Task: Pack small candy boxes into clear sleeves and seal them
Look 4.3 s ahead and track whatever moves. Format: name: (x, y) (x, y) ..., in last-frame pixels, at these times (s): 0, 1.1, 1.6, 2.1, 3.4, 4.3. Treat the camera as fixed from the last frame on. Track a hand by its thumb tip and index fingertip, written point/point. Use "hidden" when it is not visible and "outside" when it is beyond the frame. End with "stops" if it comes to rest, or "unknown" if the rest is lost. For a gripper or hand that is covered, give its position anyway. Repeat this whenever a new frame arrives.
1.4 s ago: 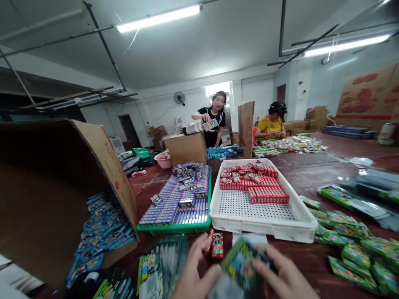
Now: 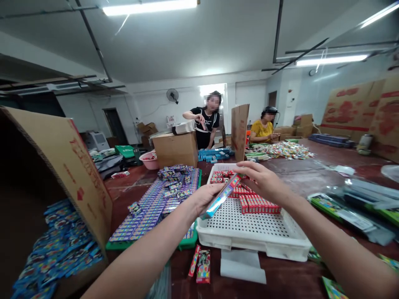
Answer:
filled multicolor candy pack: (223, 195) (267, 148) (257, 146) (240, 146) (202, 151) (211, 134)
right hand: (243, 179)/(233, 173) (280, 135)/(278, 135) (268, 140)/(267, 136) (249, 137)/(251, 138) (225, 141)/(227, 133) (210, 138)/(214, 135)

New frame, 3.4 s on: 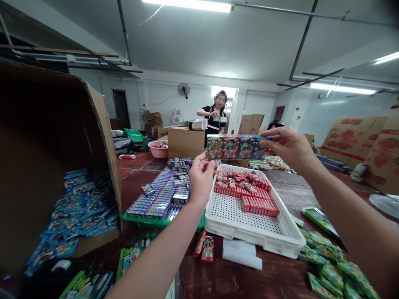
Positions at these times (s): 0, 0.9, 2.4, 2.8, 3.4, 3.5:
filled multicolor candy pack: (237, 147) (242, 135) hidden hidden hidden hidden
clear sleeve with green printed card: hidden hidden (133, 286) (134, 283) outside outside
left hand: (215, 161)/(208, 153) (238, 164)/(243, 155) unknown
right hand: (260, 143)/(260, 136) (241, 138)/(243, 136) outside outside outside outside/(247, 288)

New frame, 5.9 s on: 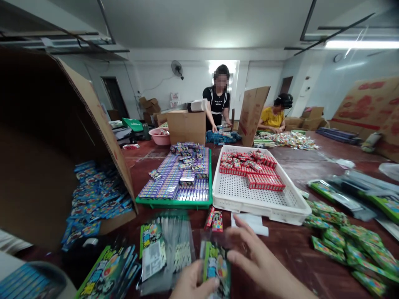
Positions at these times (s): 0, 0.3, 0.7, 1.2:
clear sleeve with green printed card: (215, 267) (215, 278) outside outside
left hand: (225, 284)/(223, 273) (213, 266)/(210, 258) (209, 293)/(207, 272) (188, 294)/(191, 260)
right hand: (231, 257)/(227, 254) (221, 265)/(219, 268) (227, 276)/(227, 255) (207, 230)/(212, 208)

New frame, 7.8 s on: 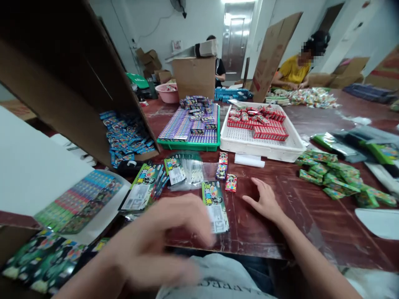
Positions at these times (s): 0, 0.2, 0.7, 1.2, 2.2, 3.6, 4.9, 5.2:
clear sleeve with green printed card: (215, 206) (215, 205) (218, 208) (218, 208) (218, 208) (218, 208) (217, 190) (221, 187)
red candy box: (231, 183) (230, 181) (245, 172) (265, 161) stops
purple candy box: (221, 171) (221, 171) (221, 171) (221, 171) (221, 171) (232, 176) (245, 193) (243, 191)
blue candy box: hidden hidden hidden hidden (246, 176) (242, 167) (237, 188) hidden
left hand: (205, 259)/(216, 223) (204, 219)/(228, 210) (168, 156)/(162, 151) (148, 143)/(152, 142) (245, 166)/(249, 175) (226, 167)/(230, 161) (219, 204)/(222, 181) (223, 206)/(227, 182)
right hand: (244, 195)/(250, 178) (230, 192)/(229, 169) unknown

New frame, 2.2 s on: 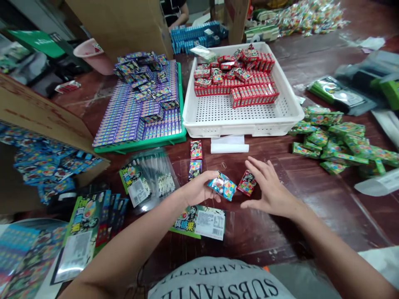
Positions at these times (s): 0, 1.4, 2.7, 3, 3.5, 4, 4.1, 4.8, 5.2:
clear sleeve with green printed card: (199, 222) (199, 222) (190, 208) (193, 207) (195, 203) (207, 197) (199, 197) stops
red candy box: (247, 183) (247, 183) (247, 183) (247, 183) (247, 183) (247, 183) (247, 183) (266, 183) (265, 184)
purple candy box: (195, 169) (208, 177) (227, 200) (224, 197) (224, 198) hidden hidden hidden hidden
blue candy box: (223, 186) (217, 171) (215, 199) hidden hidden hidden hidden hidden hidden
green candy box: hidden hidden hidden hidden hidden hidden hidden (277, 180) (272, 187)
left hand: (220, 173)/(228, 181) (198, 171)/(202, 159) (197, 222)/(196, 192) (202, 223)/(202, 191) (202, 217)/(202, 188) (216, 211)/(215, 183) (242, 201)/(248, 175) (252, 201)/(257, 177) (252, 199)/(258, 177)
right hand: (242, 203)/(244, 162) (217, 187)/(211, 157) (226, 222)/(212, 181) (229, 210)/(217, 185) (227, 214)/(221, 185) (257, 178)/(265, 148) (287, 153)/(295, 135) (270, 171)/(278, 164) (269, 202)/(263, 168)

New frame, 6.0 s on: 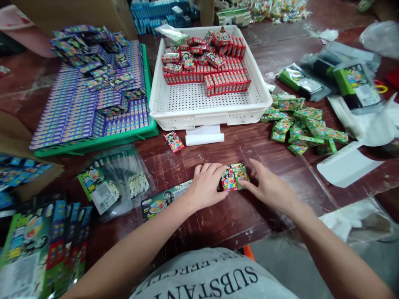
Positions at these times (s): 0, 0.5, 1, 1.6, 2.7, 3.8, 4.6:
clear sleeve with green printed card: (168, 199) (172, 210) (177, 205) (176, 204) (153, 227) (152, 230) (159, 227)
red candy box: (229, 179) (218, 195) (205, 193) hidden hidden hidden hidden
green candy box: (241, 175) (234, 192) (216, 189) (207, 192) hidden hidden hidden
left hand: (227, 192)/(230, 167) (183, 222)/(186, 191) (192, 218)/(194, 186) (193, 215)/(193, 184) (156, 211)/(156, 200) (149, 196)/(152, 198) (165, 175)/(167, 167)
right hand: (241, 180)/(247, 158) (231, 208)/(215, 185) (224, 205)/(209, 176) (218, 204)/(202, 180) (172, 200)/(169, 196) (161, 194)/(166, 193) (205, 150)/(204, 139)

